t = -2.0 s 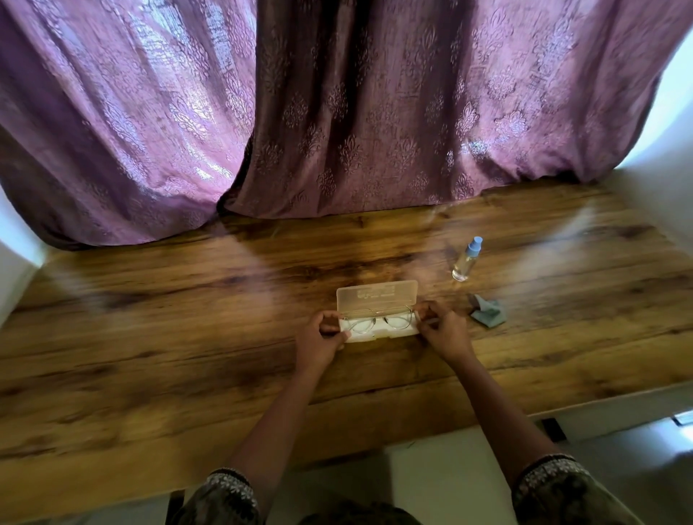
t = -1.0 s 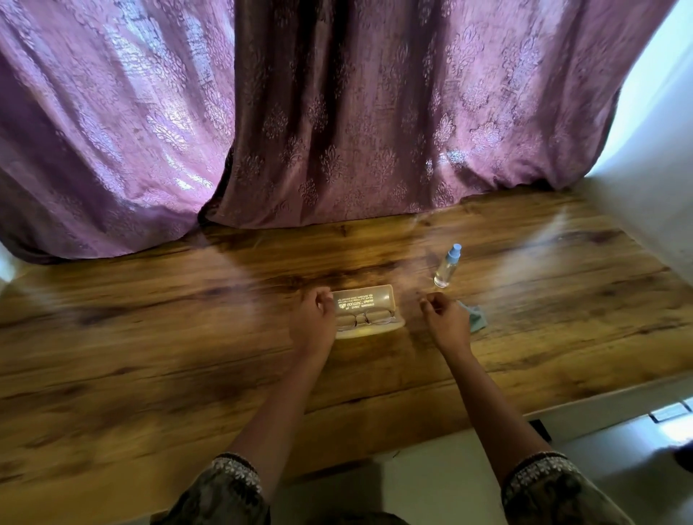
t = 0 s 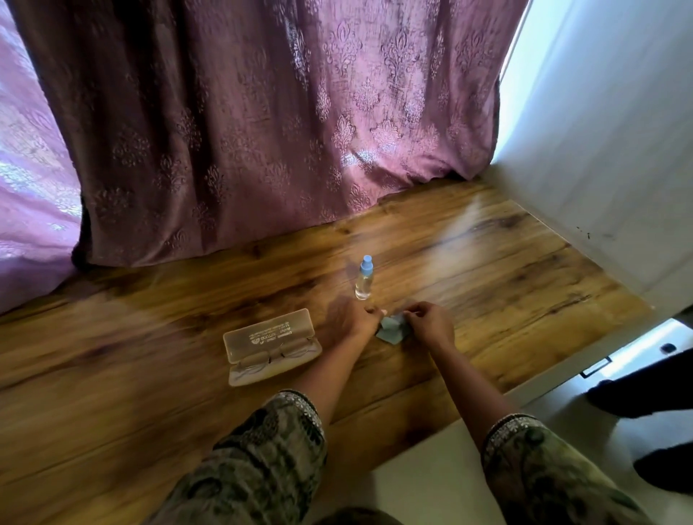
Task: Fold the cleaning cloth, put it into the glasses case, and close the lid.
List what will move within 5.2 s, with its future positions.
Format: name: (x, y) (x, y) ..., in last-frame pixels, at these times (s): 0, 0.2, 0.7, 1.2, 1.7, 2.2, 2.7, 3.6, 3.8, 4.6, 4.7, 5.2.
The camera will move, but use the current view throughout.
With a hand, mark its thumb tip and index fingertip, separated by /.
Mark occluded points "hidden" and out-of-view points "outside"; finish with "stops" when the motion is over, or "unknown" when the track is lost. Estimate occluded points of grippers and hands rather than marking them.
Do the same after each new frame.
grey-green cleaning cloth: (393, 329) (390, 327) (370, 311) (353, 276) (342, 283) (336, 280) (332, 272) (339, 282) (335, 273) (331, 263) stops
left hand: (383, 311)/(376, 313) (380, 309)/(379, 309) (362, 264)/(363, 264) (321, 230)/(327, 238) (325, 260)/(330, 248) (320, 262)/(320, 240) (313, 250)/(310, 245) (336, 271)/(334, 266) (318, 268)/(322, 266) (301, 262)/(308, 257) (301, 263)/(308, 254) (309, 254)/(313, 250)
right hand: (404, 313)/(404, 313) (401, 313)/(403, 314) (369, 272)/(356, 261) (347, 257)/(340, 255) (349, 262)/(360, 245) (342, 264)/(340, 248) (343, 253)/(343, 248) (335, 258)/(335, 260) (343, 247)/(347, 250) (355, 251)/(345, 246) (355, 252)/(345, 249) (357, 243)/(343, 244)

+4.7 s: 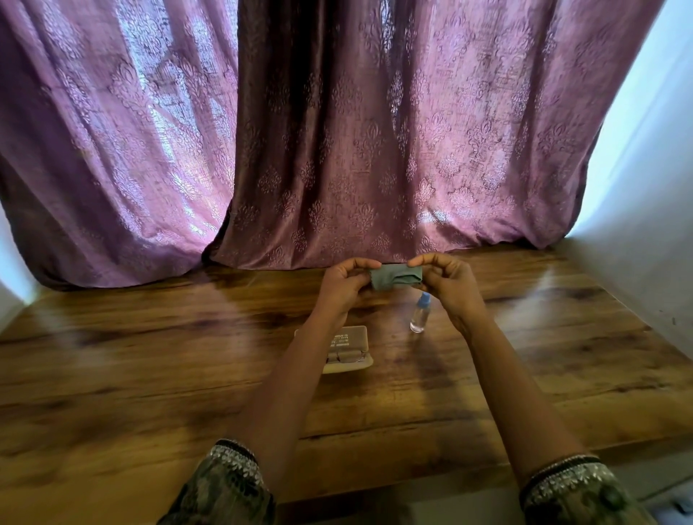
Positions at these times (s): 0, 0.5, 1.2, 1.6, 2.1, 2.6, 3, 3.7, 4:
grey-green cleaning cloth: (395, 276) (398, 277) (400, 269) (398, 272) (394, 277) (387, 301) (387, 312) (327, 365) (331, 367)
left hand: (372, 275)/(380, 267) (380, 269)/(384, 267) (386, 261)/(383, 260) (377, 259)/(379, 266) (349, 277)/(352, 278) (302, 341)/(297, 337) (300, 363)/(295, 350) (298, 367)/(300, 351) (297, 367)/(301, 352)
right hand: (417, 275)/(410, 268) (420, 268)/(409, 264) (414, 262)/(417, 263) (414, 260)/(418, 264) (403, 266)/(405, 266) (393, 290)/(398, 289) (394, 304)/(396, 302) (340, 359)/(341, 356) (345, 364)/(351, 357)

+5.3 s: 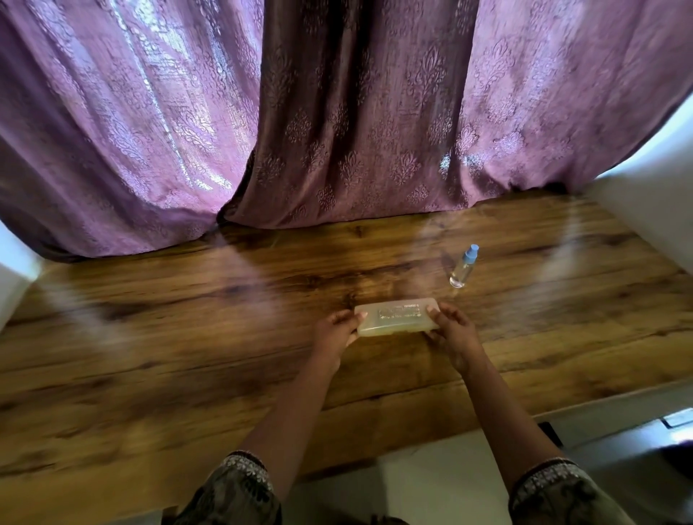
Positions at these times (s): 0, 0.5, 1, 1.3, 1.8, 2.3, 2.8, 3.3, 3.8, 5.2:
translucent plastic glasses case: (396, 317) (404, 314) (392, 300) (371, 279) (363, 272) stops
small spray bottle with blue cap: (465, 266) (465, 266) (465, 266) (465, 266) (465, 266) (465, 266) (465, 266) (465, 266) (464, 267) (416, 252)
left hand: (365, 318)/(359, 315) (370, 316)/(365, 313) (357, 301)/(348, 296) (339, 286)/(332, 282) (336, 278)/(327, 277) (333, 278)/(326, 277) (346, 265)/(338, 257) (425, 270)/(430, 260) (451, 278)/(452, 261) (383, 269)/(376, 246)
right hand: (428, 310)/(433, 310) (436, 307)/(434, 309) (424, 295)/(428, 295) (403, 277)/(405, 273) (389, 275)/(390, 272) (389, 277)/(391, 272) (421, 279)/(418, 277) (481, 279)/(486, 277) (471, 271)/(471, 260) (430, 261)/(430, 259)

